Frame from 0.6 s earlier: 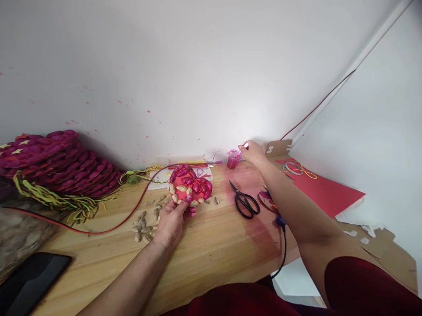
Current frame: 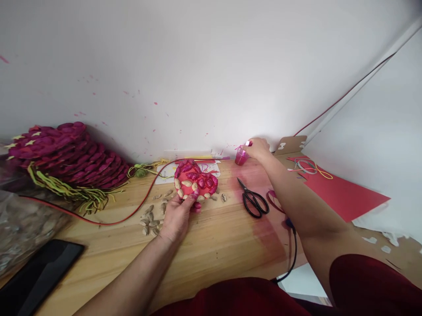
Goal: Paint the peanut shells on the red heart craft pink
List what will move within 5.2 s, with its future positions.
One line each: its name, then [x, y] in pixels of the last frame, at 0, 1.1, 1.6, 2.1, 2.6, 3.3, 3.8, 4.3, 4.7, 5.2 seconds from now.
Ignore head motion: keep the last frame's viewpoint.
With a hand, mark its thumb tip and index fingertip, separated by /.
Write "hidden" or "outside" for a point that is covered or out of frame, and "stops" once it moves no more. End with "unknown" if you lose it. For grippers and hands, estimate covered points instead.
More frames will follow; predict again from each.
pink and white paintbrush: [245, 147] [240, 188] [234, 196] [227, 200] [230, 199] [236, 193] [236, 193] [232, 193] stops
left hand: [202, 191]/[195, 193] [198, 186]/[193, 191] [204, 195]/[197, 194] [206, 197]/[201, 194] [205, 196]/[201, 195] [206, 196]/[202, 198] [208, 197]/[204, 202] [208, 199]/[205, 204] stops
right hand: [241, 148]/[245, 150] [243, 182]/[243, 184] [235, 195]/[236, 195] [226, 201]/[226, 200] [229, 200]/[229, 200] [237, 192]/[238, 193] [236, 192]/[237, 193] [233, 191]/[235, 194] [233, 189]/[235, 192] [231, 189]/[233, 191]

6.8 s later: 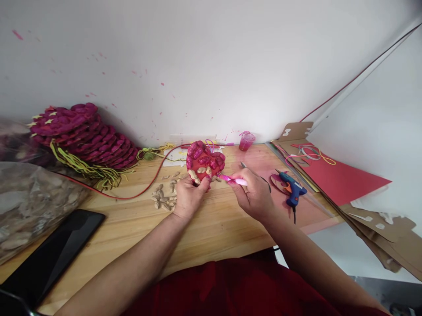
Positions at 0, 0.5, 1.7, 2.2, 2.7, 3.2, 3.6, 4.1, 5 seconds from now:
pink and white paintbrush: [233, 180] [232, 178] [232, 178] [233, 179] [235, 178] [243, 173] [242, 172] [235, 181] [235, 179]
left hand: [208, 177]/[208, 186] [209, 174]/[206, 181] [209, 176]/[207, 186] [208, 176]/[207, 185] [209, 176]/[206, 184] [213, 174]/[206, 180] [213, 174]/[206, 178] [210, 171]/[203, 175] [209, 172]/[203, 175]
right hand: [230, 181]/[230, 182] [231, 180]/[231, 181] [230, 179]/[230, 179] [231, 181]/[230, 180] [234, 179]/[233, 180] [243, 171]/[243, 173] [242, 172]/[243, 173] [234, 183]/[233, 183] [238, 180]/[236, 180]

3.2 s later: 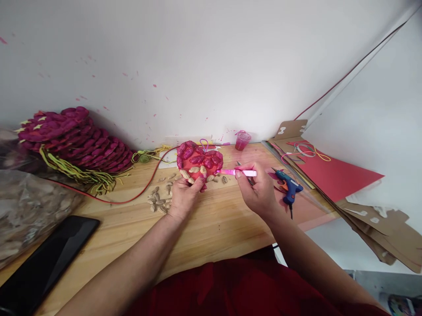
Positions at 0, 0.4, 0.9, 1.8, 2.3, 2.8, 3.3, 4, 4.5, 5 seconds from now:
pink and white paintbrush: [239, 173] [237, 172] [231, 181] [231, 179] [239, 173] [242, 173] stops
left hand: [209, 175]/[203, 180] [208, 175]/[202, 179] [206, 172]/[198, 176] [205, 173]/[199, 176] [199, 175]/[199, 174] [200, 175]/[199, 174] [203, 176]/[200, 175] [209, 174]/[202, 175] [207, 173]/[201, 174] [204, 174]/[199, 174]
right hand: [238, 171]/[239, 173] [238, 171]/[238, 173] [230, 183]/[228, 183] [233, 180]/[232, 180] [239, 175]/[238, 174] [244, 171]/[242, 171] [247, 168]/[246, 169] [249, 166]/[248, 170] stops

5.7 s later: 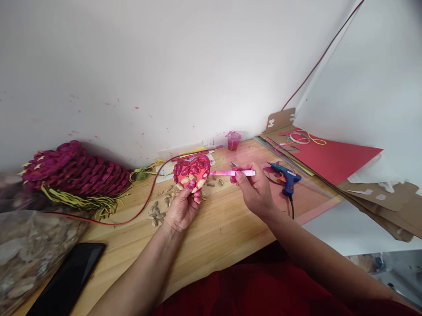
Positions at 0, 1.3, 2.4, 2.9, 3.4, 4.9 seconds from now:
pink and white paintbrush: [233, 173] [224, 184] [226, 179] [232, 172] [229, 175] [228, 176]
right hand: [236, 172]/[237, 173] [226, 184]/[224, 183] [227, 180]/[226, 179] [232, 172]/[233, 173] [231, 173]/[232, 173] [229, 173]/[229, 174]

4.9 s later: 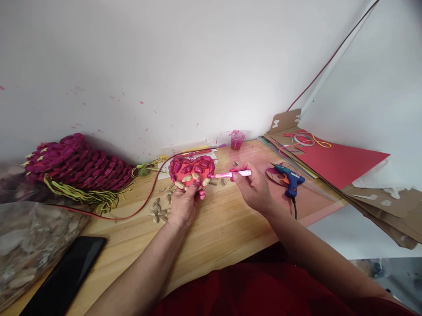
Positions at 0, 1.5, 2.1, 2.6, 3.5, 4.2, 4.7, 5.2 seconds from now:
pink and white paintbrush: [232, 175] [240, 132] [224, 174] [219, 182] [224, 183] [219, 188] stops
right hand: [234, 172]/[234, 173] [237, 130]/[243, 132] [225, 171]/[225, 172] [219, 183]/[217, 183] [224, 185]/[221, 184] [218, 190]/[216, 189] stops

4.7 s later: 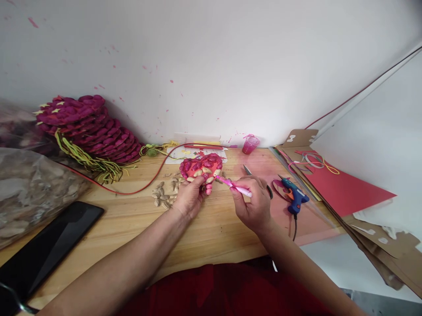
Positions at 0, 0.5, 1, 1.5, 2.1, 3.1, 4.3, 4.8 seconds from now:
pink and white paintbrush: [235, 187] [231, 186] [231, 187] [232, 186] [234, 183] [244, 177] [240, 181] [243, 176]
right hand: [234, 187]/[233, 186] [231, 187]/[231, 186] [230, 188]/[229, 188] [231, 186]/[230, 186] [235, 183]/[235, 182] [246, 178]/[245, 177] [242, 180]/[242, 180] [243, 176]/[243, 176]

